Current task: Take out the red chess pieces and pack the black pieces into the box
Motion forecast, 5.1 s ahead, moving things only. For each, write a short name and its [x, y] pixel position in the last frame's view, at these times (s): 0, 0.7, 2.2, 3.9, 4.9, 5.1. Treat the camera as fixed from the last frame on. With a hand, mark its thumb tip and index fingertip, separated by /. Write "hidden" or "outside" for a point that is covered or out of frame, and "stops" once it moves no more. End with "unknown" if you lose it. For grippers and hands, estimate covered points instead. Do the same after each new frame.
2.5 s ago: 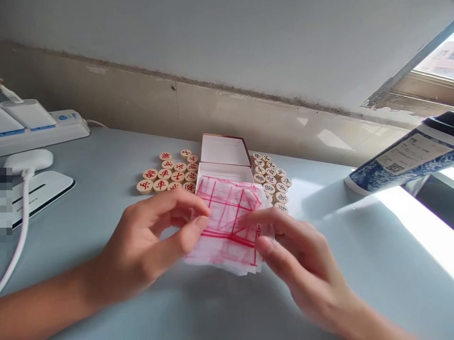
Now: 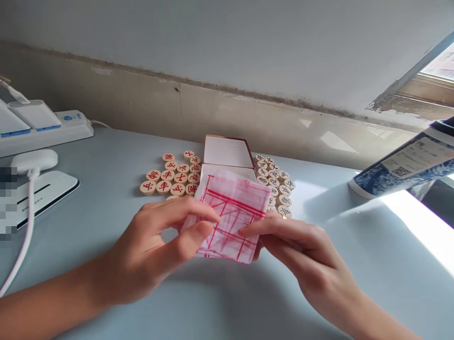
folded plastic chessboard sheet with red lines: [228, 217] [249, 249] [243, 231] [262, 226] [226, 216] [232, 208]
left hand: [205, 223]/[217, 226] [217, 267]/[237, 244] [214, 236]/[204, 258] [230, 301]/[281, 257] [199, 210]/[222, 196] [204, 215]/[223, 195]
right hand: [263, 233]/[239, 243] [255, 266]/[252, 284] [250, 235]/[243, 240] [261, 240]/[255, 214] [272, 227]/[249, 219] [272, 214]/[252, 210]

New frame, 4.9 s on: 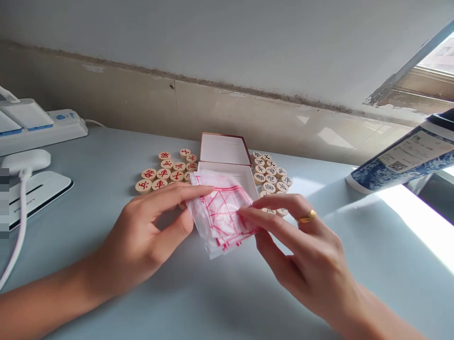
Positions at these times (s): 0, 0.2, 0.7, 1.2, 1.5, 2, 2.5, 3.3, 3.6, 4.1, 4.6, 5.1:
folded plastic chessboard sheet with red lines: [223, 213] [229, 205] [227, 212] [226, 209] [228, 208] [230, 194] stops
left hand: [195, 208]/[218, 193] [201, 213]/[220, 193] [202, 220]/[224, 197] [200, 215]/[219, 210] [202, 217]/[220, 221] [195, 216]/[219, 221] [196, 216]/[221, 218] [199, 221]/[226, 217] [199, 220]/[223, 220] [197, 221]/[223, 218] [198, 221]/[223, 220] [202, 223]/[222, 219]
right hand: [269, 224]/[246, 217] [269, 212]/[249, 207] [255, 212]/[240, 212] [259, 215]/[239, 214] [257, 211]/[244, 211] [270, 205]/[244, 195] [236, 233]/[229, 219] [239, 230]/[229, 219] [238, 230]/[230, 220] [270, 221]/[262, 199] [272, 217]/[262, 217] [269, 213]/[261, 217]

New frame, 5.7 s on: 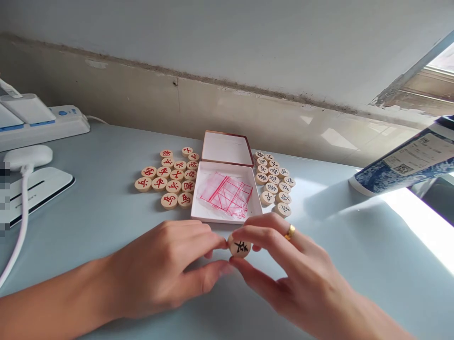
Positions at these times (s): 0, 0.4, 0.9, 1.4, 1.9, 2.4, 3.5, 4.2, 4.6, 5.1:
round wooden chess piece with black character: [240, 246] [232, 254] [229, 250] [231, 248] [225, 257] stops
left hand: [226, 261]/[213, 266] [217, 253]/[213, 263] [216, 253]/[222, 255] [220, 252]/[223, 250] [211, 249]/[222, 258] [223, 263]/[226, 258] [214, 249]/[220, 249] [220, 254]/[225, 250] [216, 255]/[216, 259] [217, 258]/[223, 260]
right hand: [244, 251]/[234, 242] [234, 263]/[229, 252] [228, 250]/[240, 262] [232, 256]/[229, 252] [228, 255]/[234, 268] [229, 260]/[233, 264] [225, 259]/[225, 264] [234, 266]/[236, 263] [227, 264]/[228, 265] [226, 265]/[232, 265]

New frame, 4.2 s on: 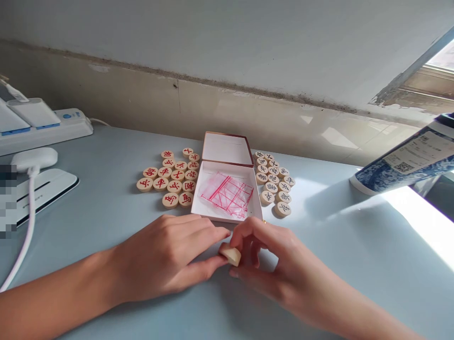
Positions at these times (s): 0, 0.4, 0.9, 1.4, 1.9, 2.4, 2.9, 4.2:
left hand: [220, 252]/[226, 248] [216, 253]/[217, 257] [218, 256]/[223, 258] [218, 251]/[223, 246] [212, 251]/[221, 248] [215, 254]/[226, 247] [219, 253]/[232, 245] [216, 252]/[231, 246]
right hand: [234, 264]/[236, 261] [227, 262]/[228, 263] [226, 262]/[232, 263] [234, 262]/[235, 264] [230, 250]/[229, 258] [233, 247]/[233, 262] [234, 245]/[237, 262] [237, 253]/[235, 267]

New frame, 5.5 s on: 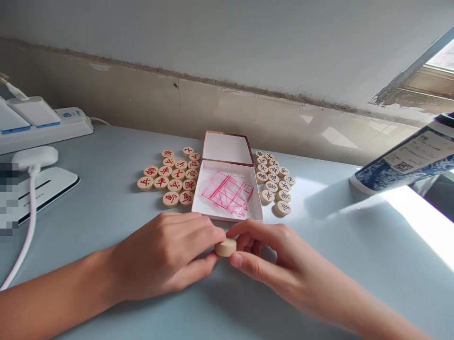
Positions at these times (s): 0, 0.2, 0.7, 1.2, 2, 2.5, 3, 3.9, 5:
round wooden chess piece with black character: [226, 247] [228, 248] [232, 250] [224, 248] [229, 247] [230, 239] [227, 251] [228, 246] [244, 211]
left hand: [214, 247]/[221, 252] [214, 247]/[224, 252] [220, 253]/[226, 251] [211, 244]/[218, 251] [217, 248]/[227, 249] [218, 243]/[226, 235] [215, 248]/[219, 253] [218, 247]/[222, 248] [203, 217]/[220, 218]
right hand: [226, 250]/[229, 262] [226, 246]/[238, 269] [235, 259]/[238, 262] [226, 254]/[224, 259] [226, 256]/[223, 259] [234, 251]/[227, 248] [239, 258]/[236, 256] [237, 254]/[233, 254] [253, 219]/[247, 222]

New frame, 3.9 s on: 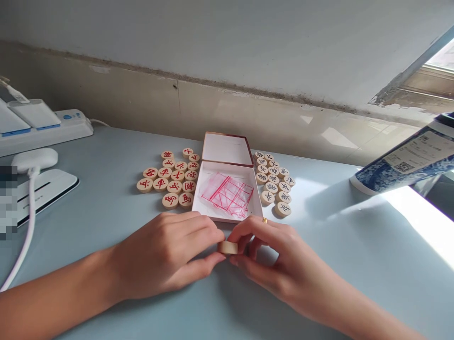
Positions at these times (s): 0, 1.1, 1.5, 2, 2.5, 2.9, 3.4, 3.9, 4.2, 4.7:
round wooden chess piece with black character: [228, 247] [244, 212] [246, 215] stops
round wooden chess piece with black character: [267, 197] [267, 197] [267, 197] [267, 197] [267, 197] [267, 203] [273, 199] [231, 260] [224, 247] [234, 249]
left hand: [218, 248]/[222, 250] [202, 219]/[219, 219] [200, 220]/[221, 220] [199, 219]/[223, 220] [195, 218]/[220, 220] [200, 220]/[220, 220] [204, 219]/[220, 217] [222, 253]/[227, 260] [218, 247]/[223, 250] [220, 254]/[240, 241]
right hand: [237, 255]/[233, 256] [253, 220]/[247, 223] [252, 222]/[243, 221] [256, 220]/[254, 213] [275, 213]/[268, 209] [268, 210]/[264, 215] [271, 205]/[268, 208] [236, 266]/[224, 260] [233, 256]/[225, 256] [232, 251]/[229, 247]

